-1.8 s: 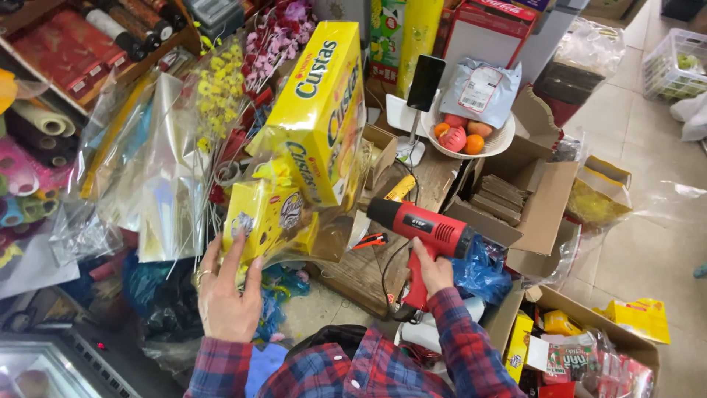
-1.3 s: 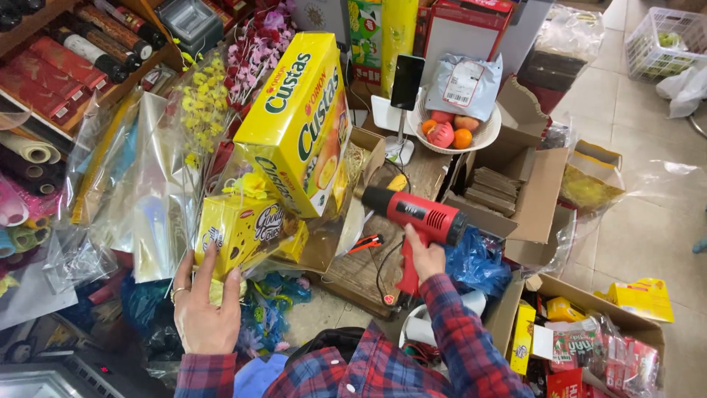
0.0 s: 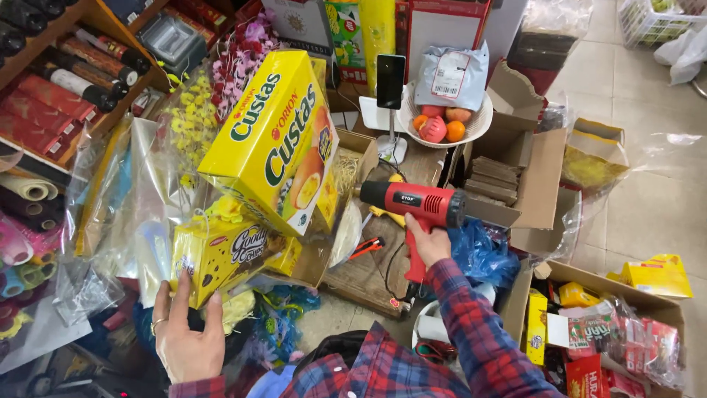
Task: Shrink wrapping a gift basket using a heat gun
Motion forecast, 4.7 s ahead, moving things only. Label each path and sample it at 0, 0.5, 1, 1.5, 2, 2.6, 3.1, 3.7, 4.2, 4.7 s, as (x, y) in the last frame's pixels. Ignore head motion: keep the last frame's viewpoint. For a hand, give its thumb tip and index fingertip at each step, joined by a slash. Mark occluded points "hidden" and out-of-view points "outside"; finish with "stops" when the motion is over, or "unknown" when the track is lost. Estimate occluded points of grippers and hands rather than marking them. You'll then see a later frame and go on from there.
red heat gun: (420, 205) (419, 184) (418, 171) (417, 180) (412, 207) (418, 237) (431, 251) (442, 268) (435, 269) (426, 271)
plastic-wrapped gift basket of yellow snack boxes: (271, 188) (271, 187) (268, 186) (275, 187) (273, 187) (276, 192) (285, 200) (303, 192) (309, 188) (303, 190)
left hand: (216, 299)/(183, 275) (218, 300)/(184, 275) (220, 302)/(185, 277) (217, 305)/(190, 281) (232, 305)/(207, 281) (262, 303)/(233, 282) (289, 299)/(259, 276) (316, 288)/(283, 268) (309, 294)/(277, 272) (286, 304)/(256, 280)
right hand: (406, 217)/(410, 231) (406, 193)/(413, 208) (407, 177)/(414, 188) (405, 189)/(410, 203) (402, 219)/(409, 235) (408, 254)/(419, 266) (420, 269)/(431, 278) (432, 283)/(438, 297) (428, 281)/(427, 296) (419, 282)/(421, 299)

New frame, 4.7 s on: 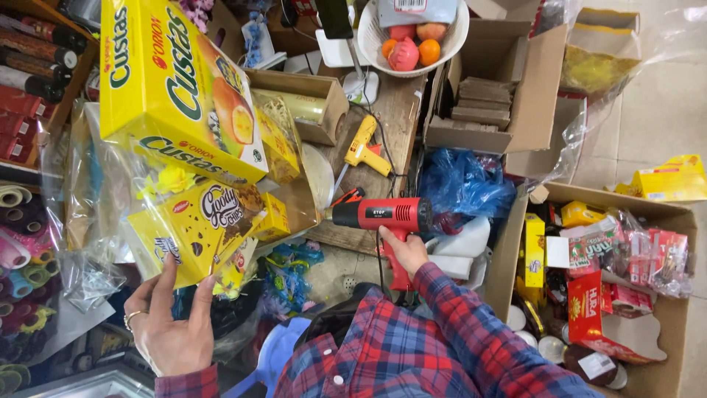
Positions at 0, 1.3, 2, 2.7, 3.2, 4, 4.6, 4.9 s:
red heat gun: (389, 216) (395, 181) (405, 188) (391, 198) (389, 195) (383, 197) (379, 209) (380, 218)
plastic-wrapped gift basket of yellow snack boxes: (204, 155) (193, 151) (193, 147) (186, 143) (179, 141) (193, 142) (205, 142) (209, 141)
left hand: (209, 279)/(166, 261) (106, 220)/(40, 200) (96, 204)/(27, 186) (106, 206)/(31, 186) (111, 205)/(43, 186) (149, 193)/(82, 171) (172, 184)/(106, 161) (180, 182)/(111, 158)
right hand: (381, 228)/(387, 244) (385, 194)/(388, 206) (393, 197)/(396, 211) (380, 201)/(384, 213) (378, 199)/(379, 214) (373, 204)/(377, 223) (371, 218)/(375, 234) (371, 228)/(378, 244)

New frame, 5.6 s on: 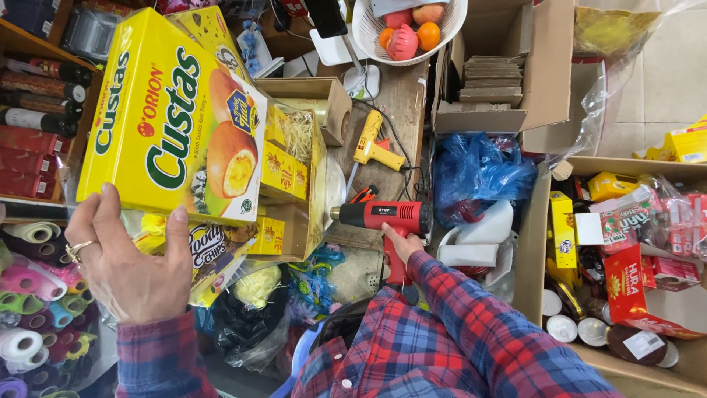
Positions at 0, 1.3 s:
red heat gun: (392, 217) (398, 187)
left hand: (177, 211)/(109, 190) (133, 239)/(63, 223)
right hand: (383, 224)/(389, 240) (389, 191)/(393, 207)

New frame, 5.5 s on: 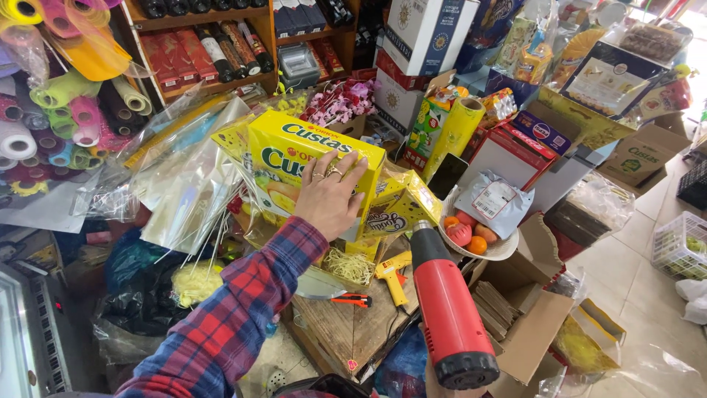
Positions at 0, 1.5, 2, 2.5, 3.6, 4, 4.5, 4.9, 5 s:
red heat gun: (447, 310) (464, 292) (455, 327) (411, 329) (391, 71) outside outside (337, 3) (384, 43)
plastic-wrapped gift basket of yellow snack boxes: (326, 188) (324, 185) (322, 184) (324, 189) (301, 188) (294, 178) (282, 170) (273, 163) (275, 157)
left hand: (360, 195)/(364, 164) (350, 197)/(360, 164) (335, 197)/(349, 165) (327, 201)/(346, 167) (289, 203)/(251, 184) (273, 219)/(238, 190) (244, 204)/(217, 179) (218, 200)/(199, 181) (209, 193)/(195, 175)
right hand: (426, 333)/(477, 326) (437, 312)/(466, 284) (456, 395)/(472, 379) outside (394, 121)/(417, 94) (302, 17)/(319, 0) (285, 14)/(299, 6) (343, 47)/(349, 15) (379, 86)/(401, 57)

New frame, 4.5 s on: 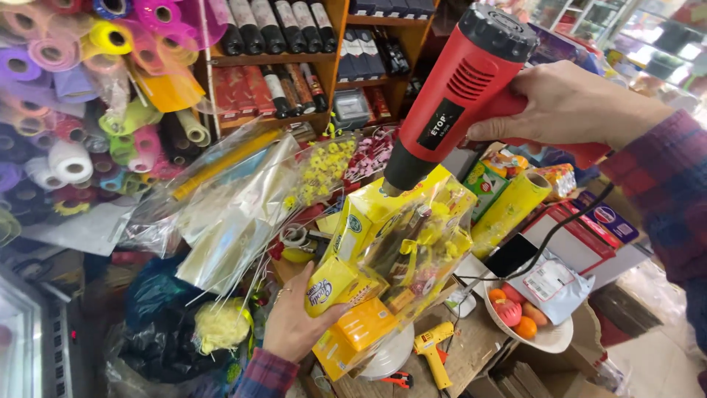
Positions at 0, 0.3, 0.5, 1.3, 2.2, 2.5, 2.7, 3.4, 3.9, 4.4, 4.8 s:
red heat gun: (458, 94) (516, 121) (555, 166) (493, 327) (453, 375) (460, 372) (464, 369) (481, 360) (558, 298) (535, 344) (542, 345)
plastic-wrapped gift basket of yellow snack boxes: (387, 265) (374, 254) (377, 246) (385, 251) (389, 245) (393, 244) (393, 244) (391, 246) (383, 251) (388, 249) (391, 247)
left hand: (346, 305)/(309, 262) (316, 295)/(288, 260) (306, 284)/(283, 251) (313, 298)/(295, 274) (309, 297)/(300, 281) (314, 298)/(291, 279) (311, 299)/(288, 283) (300, 306)/(290, 292) (305, 318)/(287, 297) stops
right hand: (471, 134)/(474, 119) (519, 171)/(523, 133) (547, 215)/(571, 183) (475, 358)/(506, 322) outside/(458, 377) unknown

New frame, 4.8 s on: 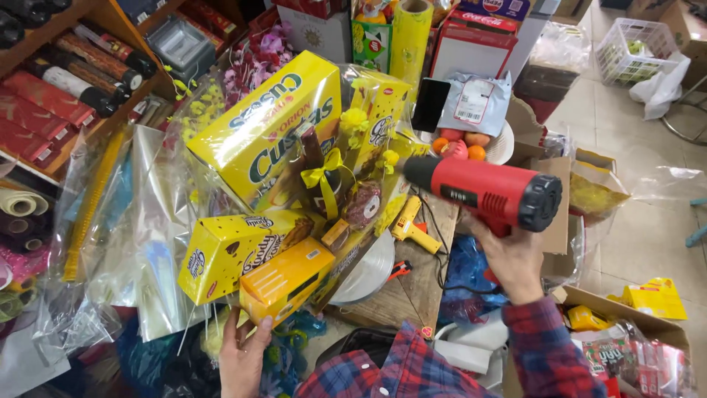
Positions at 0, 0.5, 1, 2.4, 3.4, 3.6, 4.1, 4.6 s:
red heat gun: (483, 190) (490, 156) (476, 215) (475, 242) (456, 305) (456, 294) (462, 266) (484, 248)
left hand: (266, 319)/(236, 305) (267, 319)/(237, 306) (265, 324)/(240, 306) (329, 339)/(294, 338) (333, 336)/(297, 332) (326, 337)/(291, 335) (311, 340)/(281, 334) (298, 334)/(276, 326)
right hand: (470, 218)/(487, 200) (473, 182)/(490, 171) (463, 242)/(478, 231) (473, 260)/(474, 270) (455, 319)/(454, 332) (453, 307)/(453, 321) (460, 278)/(454, 292) (479, 254)/(472, 271)

